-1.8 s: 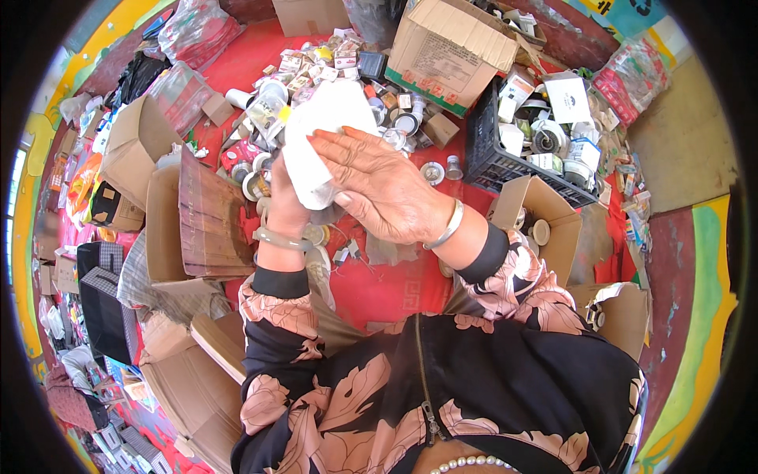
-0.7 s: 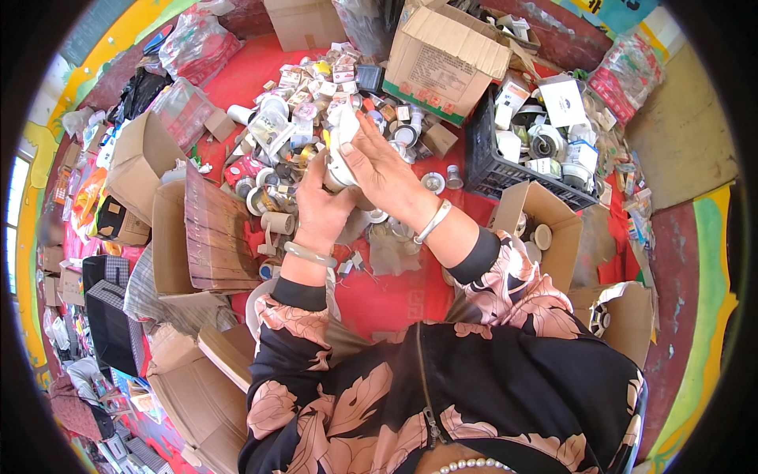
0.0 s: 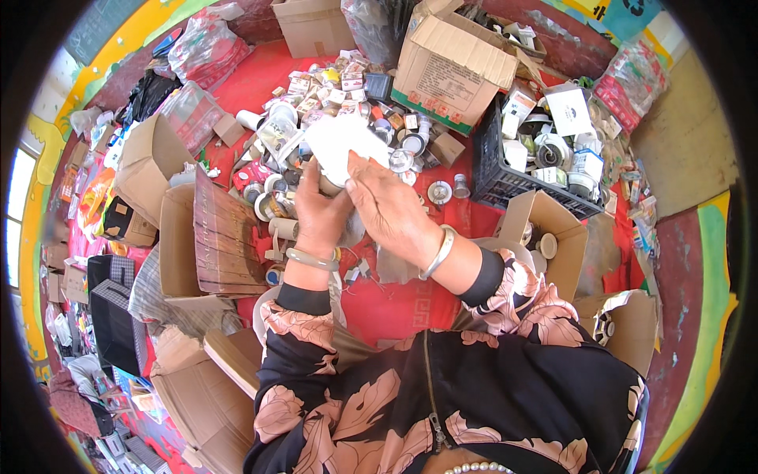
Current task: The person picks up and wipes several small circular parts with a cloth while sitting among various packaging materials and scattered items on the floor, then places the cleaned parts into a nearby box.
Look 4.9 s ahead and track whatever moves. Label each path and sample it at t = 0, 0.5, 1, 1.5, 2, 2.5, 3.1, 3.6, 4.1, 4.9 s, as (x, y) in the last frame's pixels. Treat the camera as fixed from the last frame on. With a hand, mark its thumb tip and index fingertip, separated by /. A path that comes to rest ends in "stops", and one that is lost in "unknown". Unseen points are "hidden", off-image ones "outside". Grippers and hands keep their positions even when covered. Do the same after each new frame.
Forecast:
white round downlight with yellow clips: (335, 166) (335, 161) (338, 162) (331, 164) (335, 168) (351, 170) (359, 189) (318, 161) (331, 165) (371, 181)
white wipe: (347, 142) (352, 143) (357, 126) (344, 133) (495, 129) (391, 130) (334, 144) (347, 169) (331, 162) (363, 152)
grey cloth: hidden (355, 221) (355, 222) (351, 225) (360, 224) (366, 227) (362, 238) (341, 226) (350, 238) (376, 233)
left hand: (356, 185)/(334, 156) (355, 185)/(331, 153) (354, 183)/(332, 151) (358, 186)/(340, 153) (340, 183)/(321, 147) (364, 192)/(344, 151) (377, 202)/(361, 166) (340, 178)/(320, 145) (346, 183)/(331, 155) (380, 205)/(365, 164)
right hand: (357, 182)/(349, 164) (367, 178)/(361, 171) (363, 179)/(353, 163) (358, 189)/(340, 165) (533, 88)/(522, 71) (411, 124)/(405, 108) (355, 168)/(346, 147) (368, 187)/(357, 174) (347, 197)/(336, 186) (379, 175)/(374, 170)

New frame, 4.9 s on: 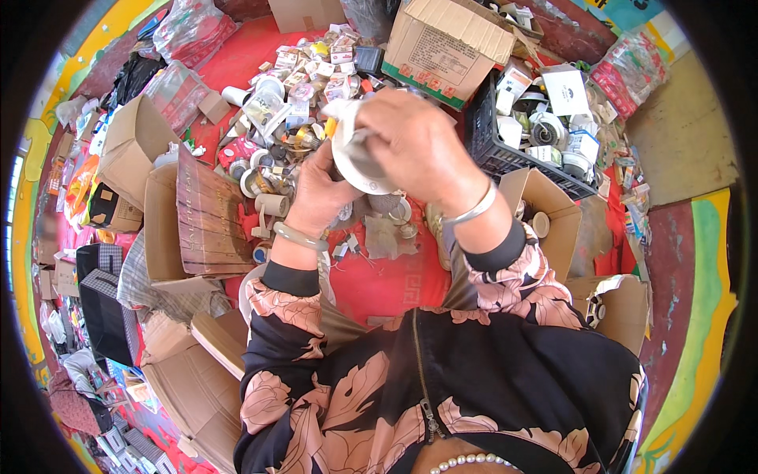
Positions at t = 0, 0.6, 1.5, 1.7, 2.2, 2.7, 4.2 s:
white round downlight with yellow clips: (360, 152) (352, 157) (342, 149) (372, 146) (349, 135) (296, 117) (320, 133)
white wipe: (352, 118) (333, 131) (334, 128) (359, 101) (369, 120) (422, 87) (514, 112)
grey cloth: (365, 206) (360, 209) (351, 202) (367, 198) (359, 200) (348, 188) (348, 195)
left hand: (369, 177)/(353, 134) (371, 173)/(353, 132) (361, 160)/(345, 129) (378, 165)/(362, 129) (357, 160)/(342, 125) (313, 144)/(299, 111) (330, 155)/(312, 127)
right hand: (369, 143)/(363, 138) (360, 148)/(350, 139) (365, 148)/(355, 142) (384, 121)/(374, 114) (387, 127)/(380, 119) (440, 92)/(426, 61) (538, 102)/(537, 102)

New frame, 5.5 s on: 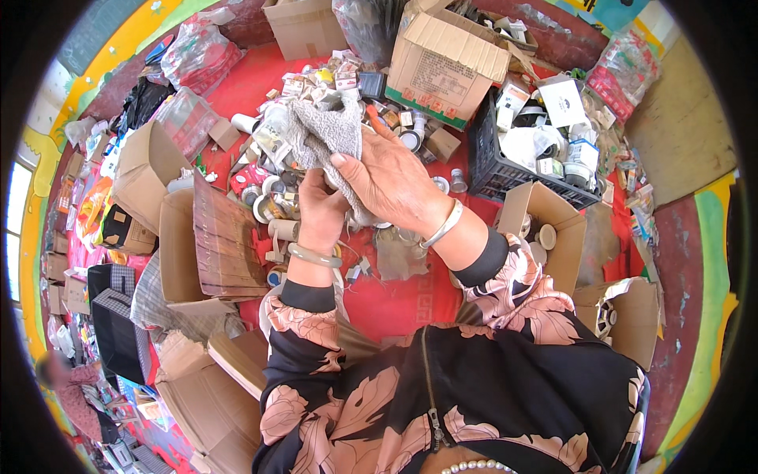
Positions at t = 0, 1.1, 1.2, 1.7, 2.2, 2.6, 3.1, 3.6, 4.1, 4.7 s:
white round downlight with yellow clips: hidden (352, 162) (347, 178) (330, 159) (347, 151) (329, 157) (330, 143) (328, 155) (381, 126) (353, 153)
grey cloth: (328, 142) (400, 113) (349, 149) (381, 189) (387, 140) (360, 158) (453, 136) (359, 141) (392, 185) (384, 226)
left hand: (356, 179)/(341, 152) (354, 187)/(336, 150) (360, 182)/(338, 148) (347, 181)/(323, 149) (360, 179)/(331, 142) (354, 172)/(327, 140) (338, 168)/(322, 137) (349, 166)/(334, 142) (266, 162)/(271, 159) (357, 183)/(330, 134)
right hand: (337, 163)/(329, 130) (420, 132)/(401, 95) (379, 166)/(358, 145) (401, 185)/(389, 173) (385, 140)/(385, 132) (374, 165)/(351, 151) (458, 96)/(452, 79) (353, 171)/(349, 151) (402, 116)/(389, 114) (370, 151)/(359, 159)

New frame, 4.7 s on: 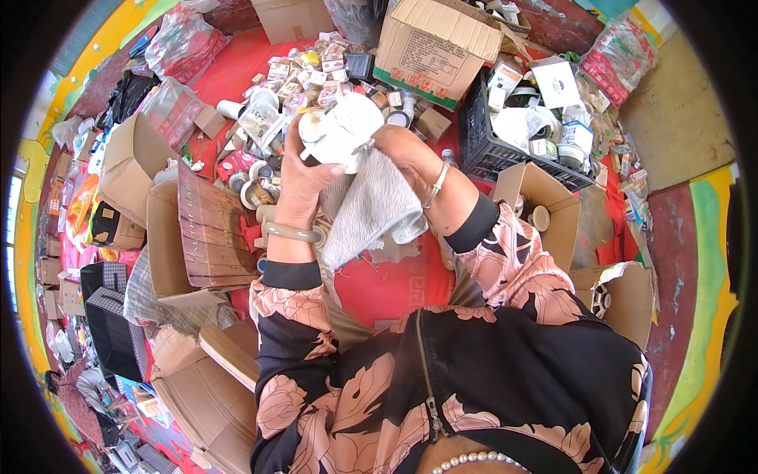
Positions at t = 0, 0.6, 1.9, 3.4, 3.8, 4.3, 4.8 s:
white round downlight with yellow clips: (340, 132) (303, 127) (329, 136) (333, 147) (331, 149) (339, 149) (310, 134)
grey cloth: (373, 207) (347, 122) (367, 145) (374, 123) (371, 137) (374, 131) (415, 91)
left hand: (344, 163)/(316, 113) (319, 137)/(294, 113) (345, 152)/(323, 122) (325, 165)/(337, 124) (335, 159)/(339, 131) (338, 161)/(339, 126) (261, 154)/(295, 111)
right hand: (358, 130)/(347, 138) (369, 102)/(354, 115) (358, 136)/(352, 116) (376, 100)/(358, 100) (374, 103)/(359, 95) (376, 99)/(365, 94) (426, 75)/(406, 68)

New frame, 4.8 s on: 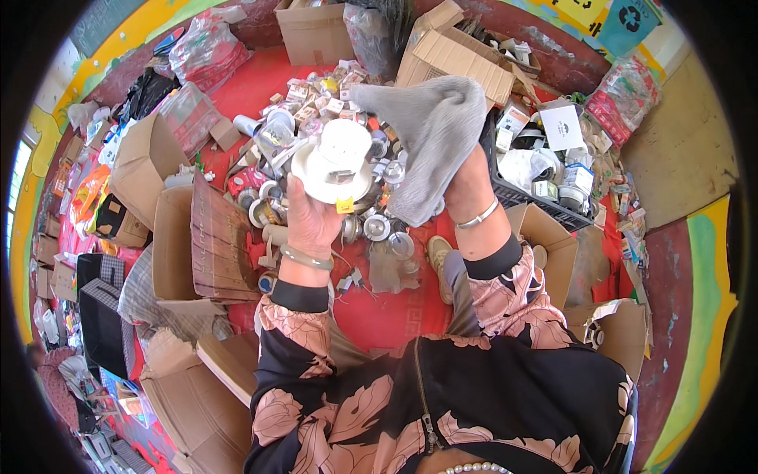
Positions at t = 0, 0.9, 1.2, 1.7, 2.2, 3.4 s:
white round downlight with yellow clips: (334, 164) (369, 177) (348, 173) (416, 214) (479, 287) (518, 273)
grey cloth: (432, 133) (383, 131) (436, 131) (453, 165) (515, 300) hidden
left hand: (289, 177)/(321, 140) (391, 216)/(351, 143) (319, 190)/(330, 145) (397, 235)/(404, 183) (473, 355)/(436, 232) (334, 251)/(335, 272)
right hand: (444, 119)/(426, 110) (408, 133)/(394, 126) (468, 106)/(431, 98) (479, 167)/(454, 143) (531, 273)/(505, 264) (514, 290)/(515, 288)

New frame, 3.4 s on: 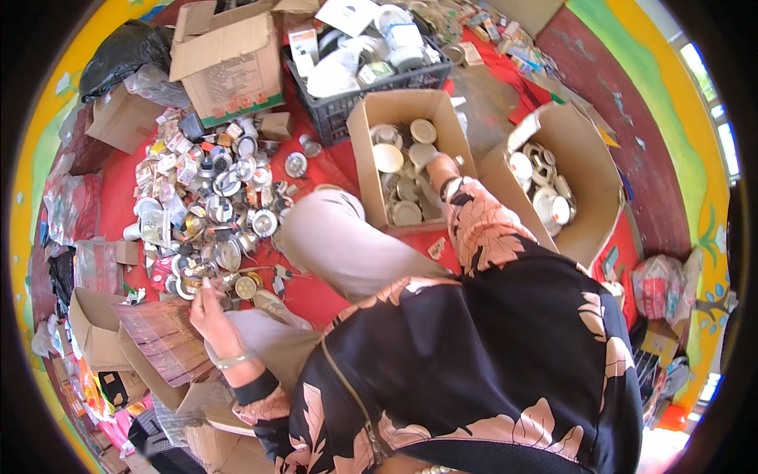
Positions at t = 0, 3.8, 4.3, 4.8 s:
grey cloth: hidden (421, 309) (244, 183) (237, 183)
right hand: (430, 174)/(431, 172) (366, 346)/(289, 255) (220, 85)/(216, 98) (242, 148)/(228, 137)

